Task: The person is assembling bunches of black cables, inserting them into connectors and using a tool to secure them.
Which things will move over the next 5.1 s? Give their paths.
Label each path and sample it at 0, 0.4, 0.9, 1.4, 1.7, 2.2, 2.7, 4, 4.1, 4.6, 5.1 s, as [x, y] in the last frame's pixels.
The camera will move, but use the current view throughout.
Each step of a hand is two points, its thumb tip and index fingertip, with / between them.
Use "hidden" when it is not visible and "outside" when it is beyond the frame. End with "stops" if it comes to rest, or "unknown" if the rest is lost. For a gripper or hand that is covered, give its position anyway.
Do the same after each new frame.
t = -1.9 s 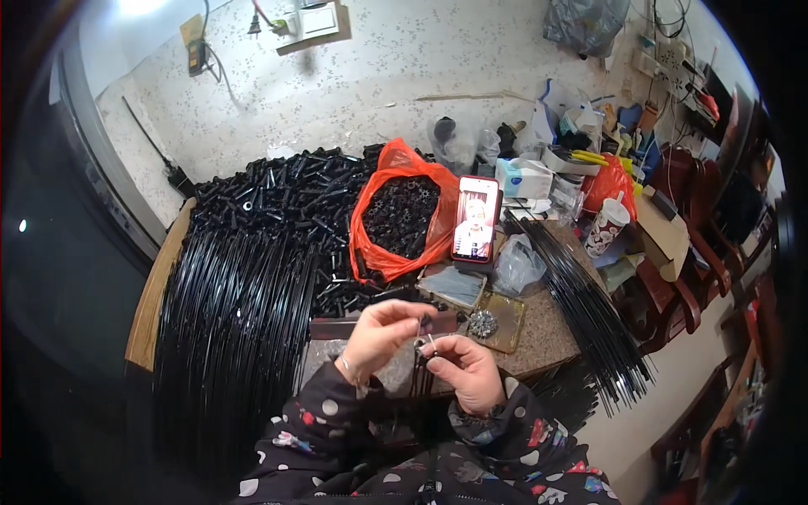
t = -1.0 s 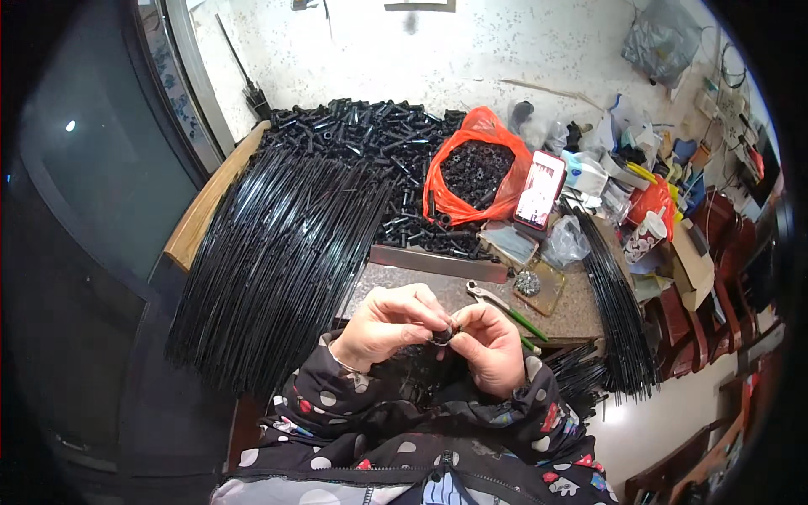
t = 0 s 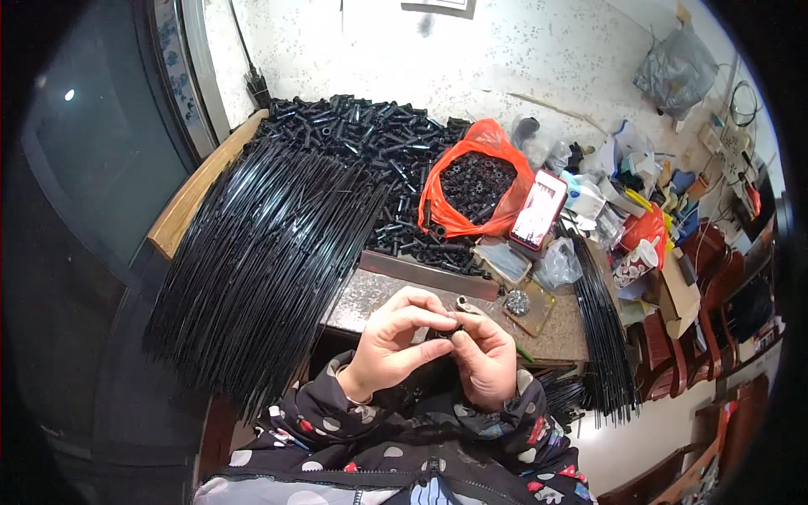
black rib bunch with round connector: [452, 336] [457, 327] [463, 322] [446, 339] [436, 333] [431, 355] [416, 342] [413, 337] [376, 311] [365, 326] [366, 317]
green-handled pincers: [492, 324] [492, 324] [492, 324] [492, 324] [492, 324] [492, 324] [492, 324] [467, 340] [459, 335] [447, 347] [451, 339]
left hand: [445, 348]/[450, 325] [441, 338]/[437, 331] [446, 335]/[444, 321] [450, 349]/[438, 321] [440, 341]/[438, 319] [443, 373]/[446, 347] [404, 355]/[432, 343] [425, 336]/[453, 321] [363, 288]/[415, 289] [356, 294]/[395, 291] [419, 336]/[399, 286]
right hand: [456, 334]/[451, 314] [465, 332]/[462, 307] [468, 333]/[468, 307] [455, 343]/[447, 329] [449, 341]/[448, 334] [430, 362]/[442, 319] [436, 356]/[445, 336] [470, 371]/[466, 361] [470, 381]/[465, 370] [490, 383]/[486, 372] [493, 358]/[498, 321]

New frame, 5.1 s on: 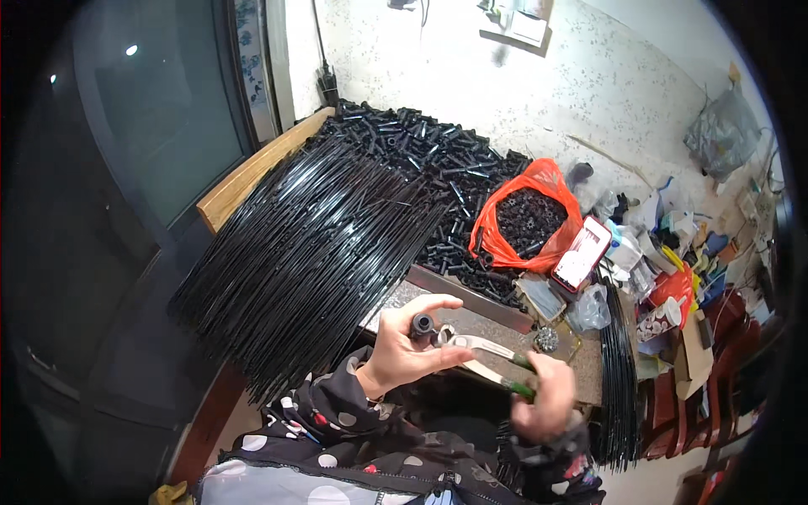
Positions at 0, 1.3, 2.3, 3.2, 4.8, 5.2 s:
black rib bunch with round connector: [422, 327] [440, 335] [449, 338] [443, 360] [481, 361] [436, 333]
green-handled pincers: [490, 361] [475, 391] [540, 324] [544, 319] [568, 367] [472, 395]
left hand: [469, 353]/[457, 303] [482, 362]/[475, 326] [485, 363]/[481, 320] [481, 378]/[477, 349] [509, 386]/[514, 332] [474, 365]/[474, 332]
right hand: [524, 385]/[538, 351] [475, 431]/[462, 394] [549, 350]/[553, 337] [550, 344]/[558, 333] [495, 367]/[516, 355] [472, 432]/[460, 409]

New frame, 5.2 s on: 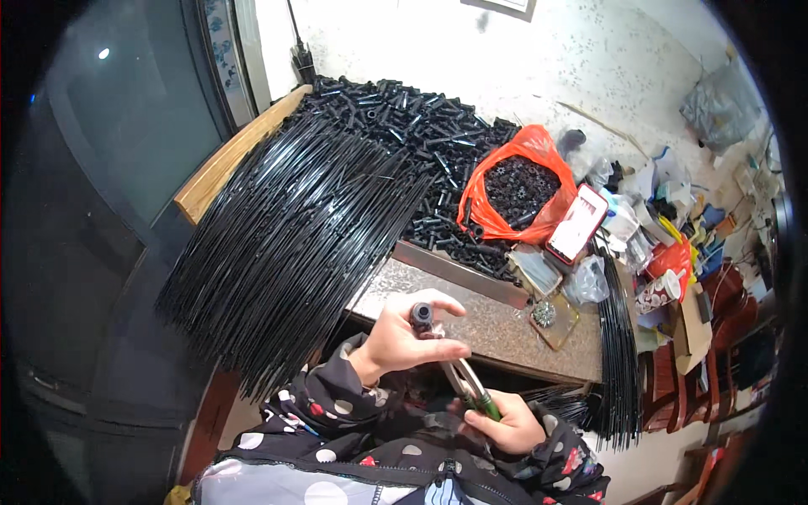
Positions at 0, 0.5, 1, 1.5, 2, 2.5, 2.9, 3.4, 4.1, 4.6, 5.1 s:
black rib bunch with round connector: [422, 317] [428, 325] [406, 319] [416, 321] [371, 287] [658, 278] [613, 327] hidden hidden hidden hidden
green-handled pincers: [465, 380] [480, 375] [463, 372] [500, 324] [491, 324] [513, 332] stops
loose bunch of black ribs: hidden hidden hidden hidden hidden hidden hidden hidden [301, 209] [275, 226] [283, 225]
left hand: [464, 351]/[462, 314] [466, 335]/[453, 323] [462, 340]/[448, 319] [454, 325]/[464, 300] [394, 294]/[401, 273] [357, 235]/[362, 202] [266, 240]/[257, 216] [261, 237]/[257, 226] [264, 234]/[255, 232] [271, 238]/[258, 233] [267, 226]/[264, 220]
right hand: [466, 418]/[454, 395] [486, 418]/[478, 382] [466, 403]/[462, 361] [503, 352]/[514, 337] [487, 350]/[506, 323] [645, 341]/[657, 330] [616, 372]/[628, 365] [580, 238]/[591, 212] [563, 261]/[573, 243] [491, 348]/[491, 330] [551, 294]/[559, 276]

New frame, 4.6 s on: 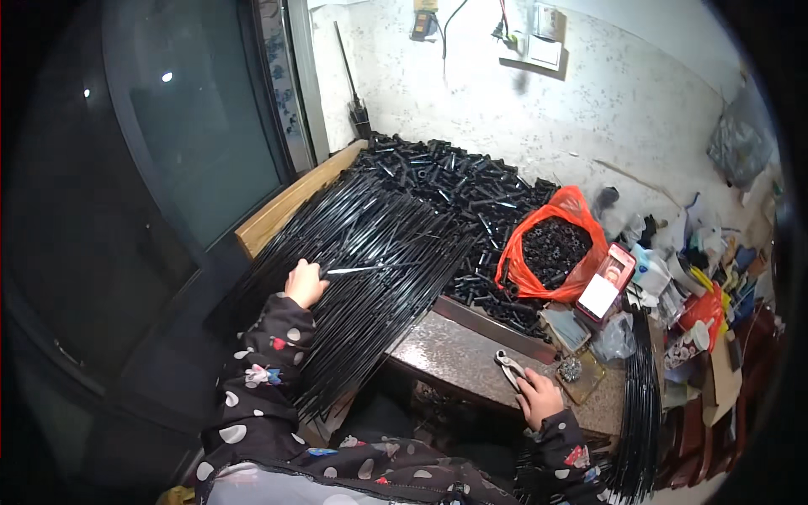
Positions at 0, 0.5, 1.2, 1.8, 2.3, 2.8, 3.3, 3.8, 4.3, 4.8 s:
loose bunch of black ribs: [331, 271] [339, 271] [352, 263] [403, 150] [430, 198] [420, 209] [449, 219] [516, 271] [467, 201] [483, 177]
left hand: [327, 282]/[315, 275] [323, 271]/[321, 265] [334, 261]/[319, 263] [418, 155]/[407, 163] [445, 210]/[441, 214] [436, 215]/[432, 216] [454, 235]/[454, 236] [508, 284]/[505, 297] [484, 202]/[484, 222] [501, 177]/[497, 194]
right hand: [519, 399]/[521, 381] [580, 349]/[589, 331] [553, 363]/[557, 356] [537, 400]/[528, 386] [541, 373]/[564, 346] [498, 351]/[499, 346] [516, 345]/[519, 335] [516, 328]/[515, 309] [598, 338]/[604, 320] [539, 398]/[535, 380]

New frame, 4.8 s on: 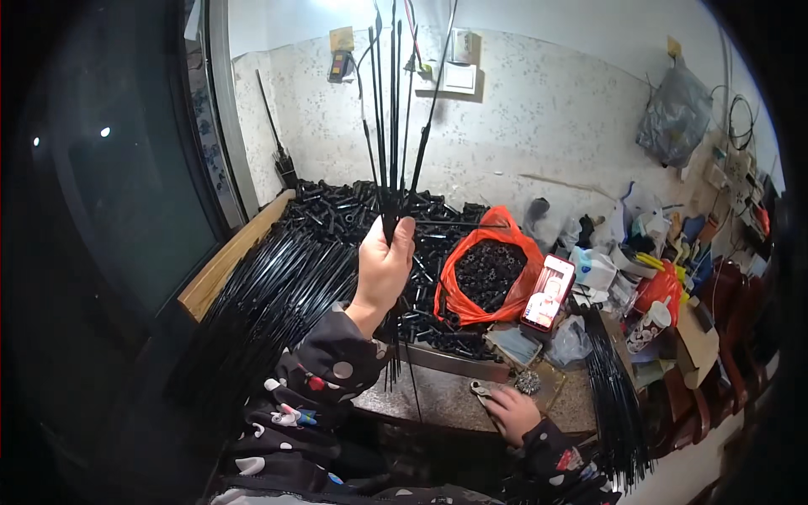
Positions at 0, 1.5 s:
loose bunch of black ribs: [391, 221] [423, 345]
left hand: [409, 219]/[408, 236] [435, 365]/[440, 367]
right hand: [499, 416]/[490, 401] [436, 424]/[418, 419]

